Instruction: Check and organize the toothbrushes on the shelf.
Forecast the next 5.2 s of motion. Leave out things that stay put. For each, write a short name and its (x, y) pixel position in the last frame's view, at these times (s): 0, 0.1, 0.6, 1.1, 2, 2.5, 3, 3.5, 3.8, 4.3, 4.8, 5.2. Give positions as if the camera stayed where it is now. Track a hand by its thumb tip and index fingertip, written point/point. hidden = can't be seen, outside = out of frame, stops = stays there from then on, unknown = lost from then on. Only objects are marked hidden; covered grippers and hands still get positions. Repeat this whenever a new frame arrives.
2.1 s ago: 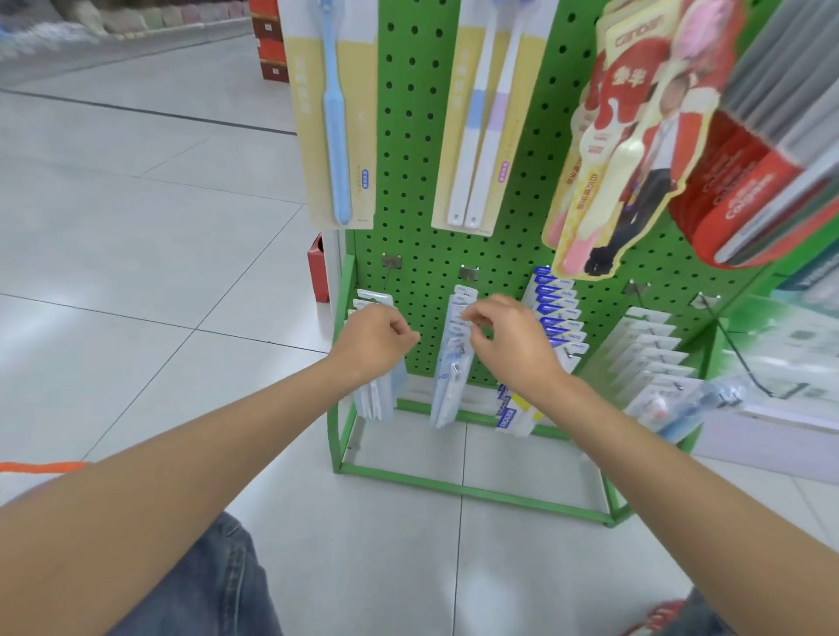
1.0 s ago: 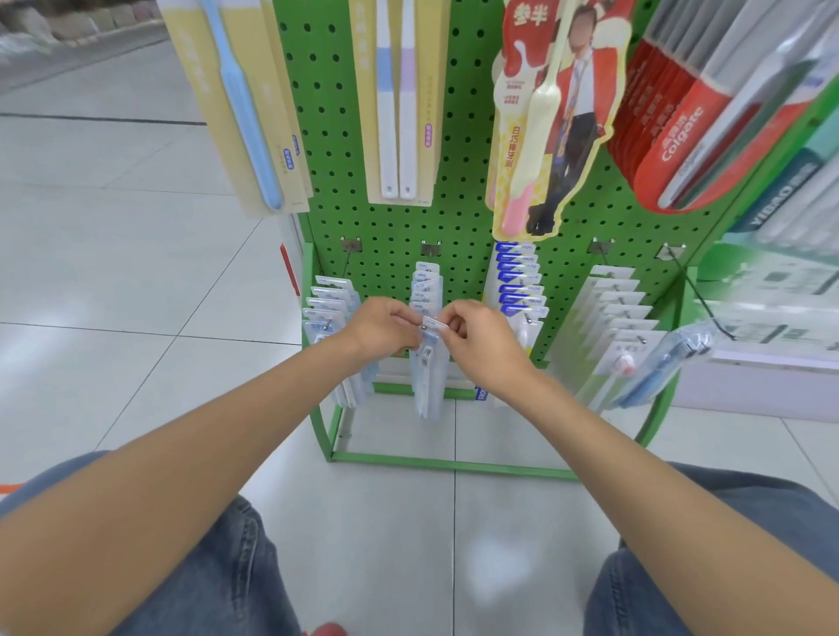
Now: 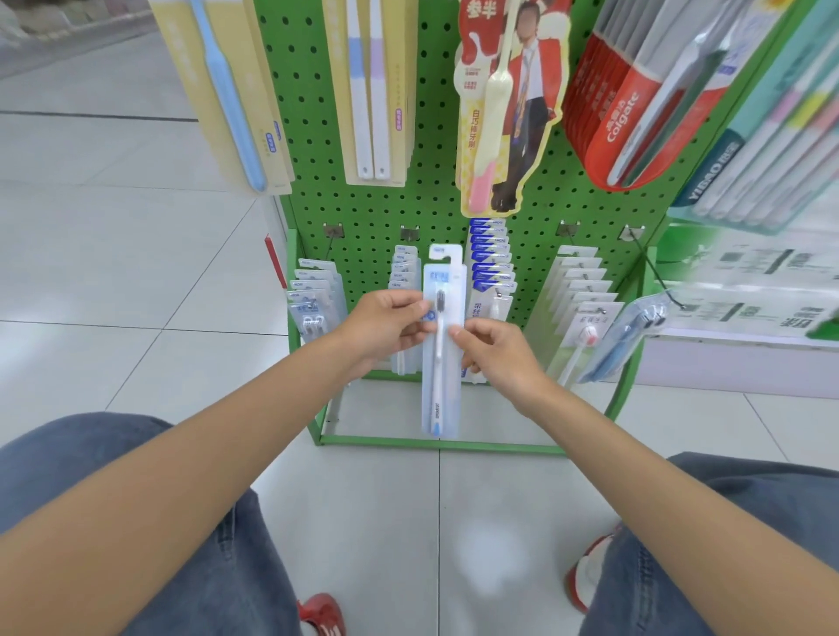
light blue toothbrush pack with dark bristles: (443, 344) (436, 343) (431, 328) (439, 333) (441, 358) (445, 355) (453, 341) (435, 344) (416, 349) (400, 339) (406, 334) (408, 342)
left hand: (427, 309)/(431, 305) (424, 301)/(430, 298) (405, 286)/(411, 278) (441, 301)/(435, 284) (438, 331)/(462, 306) (437, 331)/(468, 307) (409, 327)/(434, 303) (353, 319)/(374, 304) (370, 322)/(381, 307) (392, 291)/(396, 286) (397, 301)/(390, 298) (397, 300)/(390, 297)
right hand: (450, 328)/(456, 353) (443, 344)/(457, 373) (435, 435)/(440, 441) (448, 426)/(436, 384) (466, 323)/(460, 336) (456, 303)/(465, 294) (469, 299)/(473, 323) (442, 314)/(441, 324) (417, 320)/(413, 332) (428, 276)/(412, 276) (416, 281)/(409, 289) (440, 278)/(426, 271)

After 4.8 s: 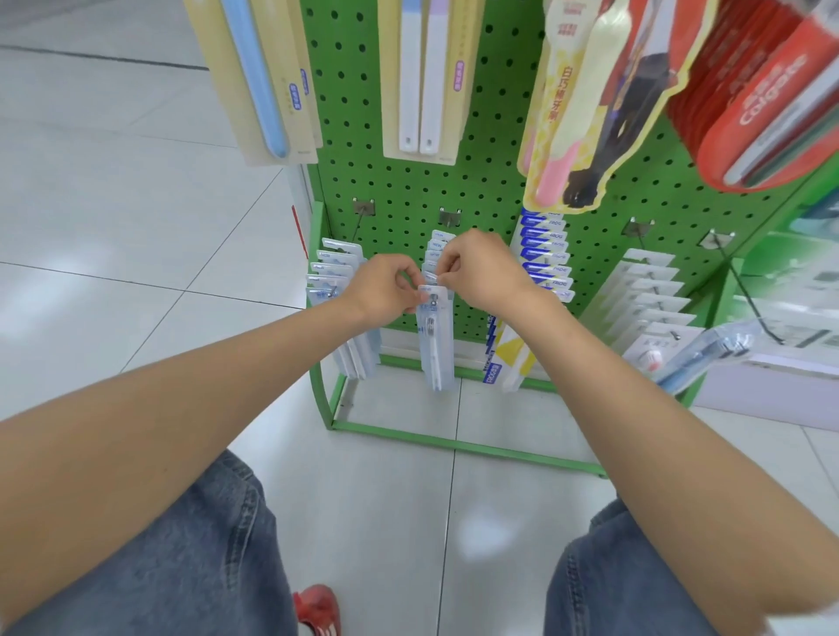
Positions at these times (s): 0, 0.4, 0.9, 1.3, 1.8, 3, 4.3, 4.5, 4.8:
light blue toothbrush pack with dark bristles: (437, 337) (437, 347) (440, 366) stops
light blue toothbrush pack: hidden (468, 333) (475, 366) (501, 380) (489, 360) (494, 339) (500, 365) (507, 368) (504, 350)
left hand: (429, 296)/(421, 292) (428, 295)/(421, 291) (478, 334)/(491, 310) (518, 358)/(524, 341) (489, 295)/(491, 288) (482, 300)/(506, 280) (491, 302)/(520, 284) (494, 287)/(525, 285) (493, 287)/(500, 274)
right hand: (453, 276)/(444, 283) (483, 276)/(466, 265) (523, 301)/(504, 293) (532, 303)/(536, 317) (498, 355)/(505, 365) (462, 457)/(484, 405) (528, 297)/(526, 285) (486, 319)/(491, 304) (506, 308)/(487, 314)

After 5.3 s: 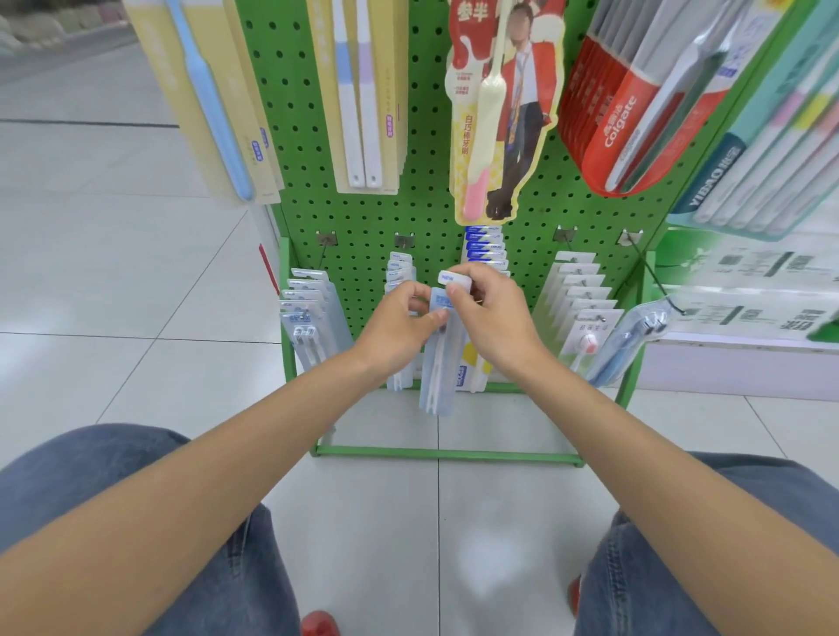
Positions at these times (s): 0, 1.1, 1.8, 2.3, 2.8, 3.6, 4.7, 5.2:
light blue toothbrush pack with dark bristles: hidden (403, 339) (399, 338) (391, 337) (398, 344) (416, 363) stops
light blue toothbrush pack: (443, 346) (426, 330) hidden hidden hidden hidden hidden hidden
light blue toothbrush pack: hidden hidden hidden hidden (433, 329) (486, 370) (433, 336) (427, 336)
left hand: (447, 308)/(441, 302) (390, 310)/(389, 297) (389, 305)/(390, 290) (387, 307)/(392, 282) (392, 298)/(393, 283) (494, 334)/(502, 328) (414, 248)/(407, 270) (414, 296)/(416, 266)
right hand: (452, 285)/(440, 279) (425, 289)/(429, 294) (405, 289)/(399, 298) (401, 283)/(405, 290) (438, 273)/(423, 256) (495, 314)/(502, 322) (476, 430)/(459, 425) (464, 428)/(457, 394)

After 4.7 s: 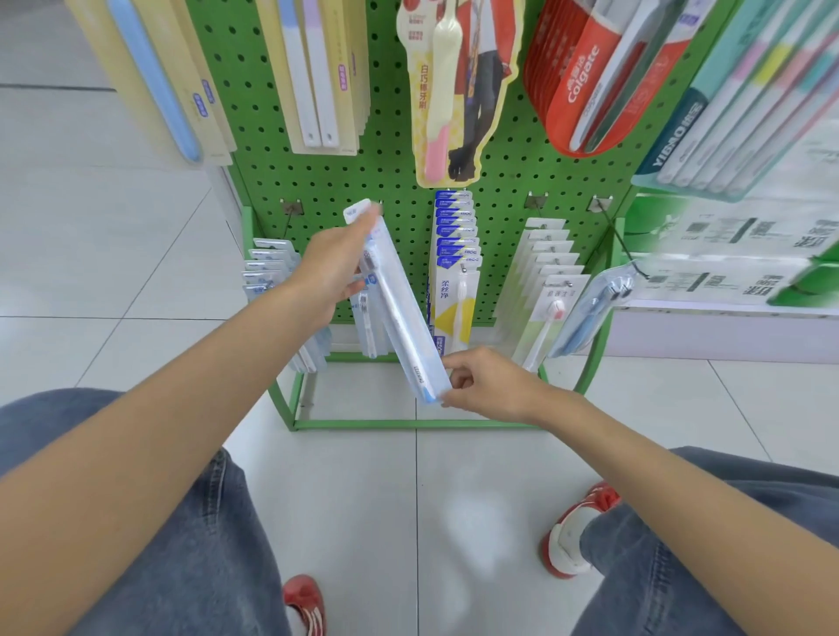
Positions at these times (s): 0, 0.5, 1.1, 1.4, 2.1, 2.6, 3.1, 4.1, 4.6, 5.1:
light blue toothbrush pack with dark bristles: (367, 317) (367, 317) (367, 317) (367, 317) (367, 317) (367, 317) (354, 304) (355, 300) (355, 303) (359, 308)
light blue toothbrush pack: (400, 304) (394, 305) (412, 331) (420, 347) (433, 316) (424, 314) (413, 296) (394, 292) (394, 282) (391, 277)
left hand: (377, 213)/(373, 237) (379, 263)/(380, 232) (400, 267)/(417, 260) (416, 282)/(435, 274) (428, 267)/(429, 239) (424, 278)/(426, 255) (354, 277)/(350, 265) (353, 279)/(352, 275) (355, 281)/(359, 246) (342, 274)/(361, 240)
right hand: (444, 397)/(428, 392) (433, 395)/(426, 363) (426, 354)/(432, 350) (441, 275)/(445, 290) (439, 294)/(423, 300) (438, 258)/(429, 253) (420, 243)/(404, 216) (387, 248)/(385, 247) (396, 236)/(391, 237) (400, 228)/(395, 231)

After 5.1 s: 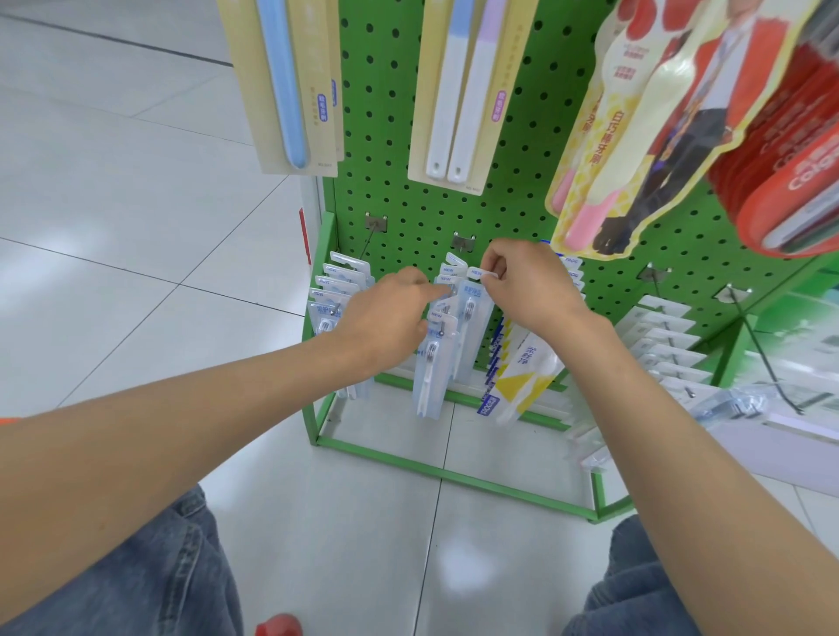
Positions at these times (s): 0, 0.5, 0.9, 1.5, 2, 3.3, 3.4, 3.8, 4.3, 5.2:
light blue toothbrush pack with dark bristles: (435, 366) (433, 357) (434, 363) (430, 356) (432, 362) (442, 401) stops
light blue toothbrush pack: (471, 327) (474, 332) (467, 334) (419, 344) hidden hidden hidden hidden hidden hidden
light blue toothbrush pack: hidden hidden hidden hidden hidden (482, 384) (485, 381) (472, 403) (478, 376) (475, 353)
left hand: (419, 313)/(448, 279) (402, 325)/(443, 272) (404, 329)/(440, 278) (440, 327)/(434, 273) (440, 333)/(443, 278) (433, 342)/(435, 281) (438, 344)/(449, 301) (493, 375)/(499, 347) (477, 299)/(477, 296) (501, 298)/(473, 259)
right hand: (494, 275)/(488, 276) (487, 277)/(481, 280) (485, 274)/(481, 277) (458, 287)/(449, 295) (453, 278)/(454, 281) (516, 320)/(501, 298) (517, 319)/(504, 298) (492, 332)/(490, 331) (481, 359)/(490, 378) (488, 474)/(468, 452)

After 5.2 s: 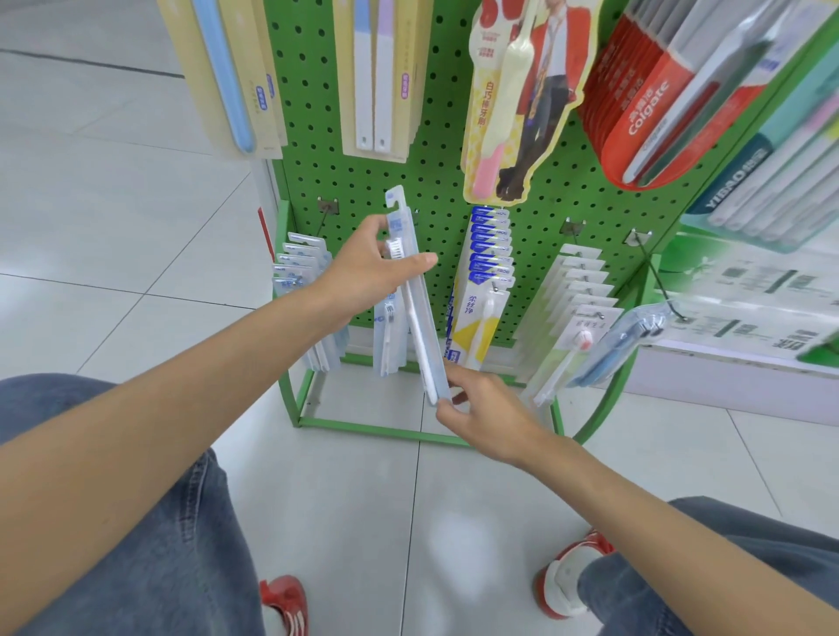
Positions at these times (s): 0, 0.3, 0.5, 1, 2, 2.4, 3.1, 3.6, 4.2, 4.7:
light blue toothbrush pack with dark bristles: (388, 328) (388, 328) (388, 328) (388, 328) (388, 328) (388, 328) (383, 312) stops
light blue toothbrush pack: (418, 299) (412, 315) (412, 315) (420, 345) (437, 326) (434, 311) (422, 289) (413, 291) hidden hidden
left hand: (430, 247)/(407, 220) (399, 271)/(407, 241) (394, 268)/(400, 243) (416, 300)/(436, 277) (444, 296)/(439, 251) (422, 300)/(425, 270) (383, 283)/(379, 274) (386, 285)/(383, 277) (387, 286)/(386, 280) (391, 289)/(391, 285)
right hand: (441, 401)/(423, 386) (418, 414)/(424, 389) (420, 415)/(436, 404) (440, 299)/(447, 315) (454, 271)/(436, 250) (457, 253)/(461, 281) (435, 231)/(430, 240) (418, 247)/(414, 253) (409, 236)/(399, 230) (430, 249)/(424, 250)

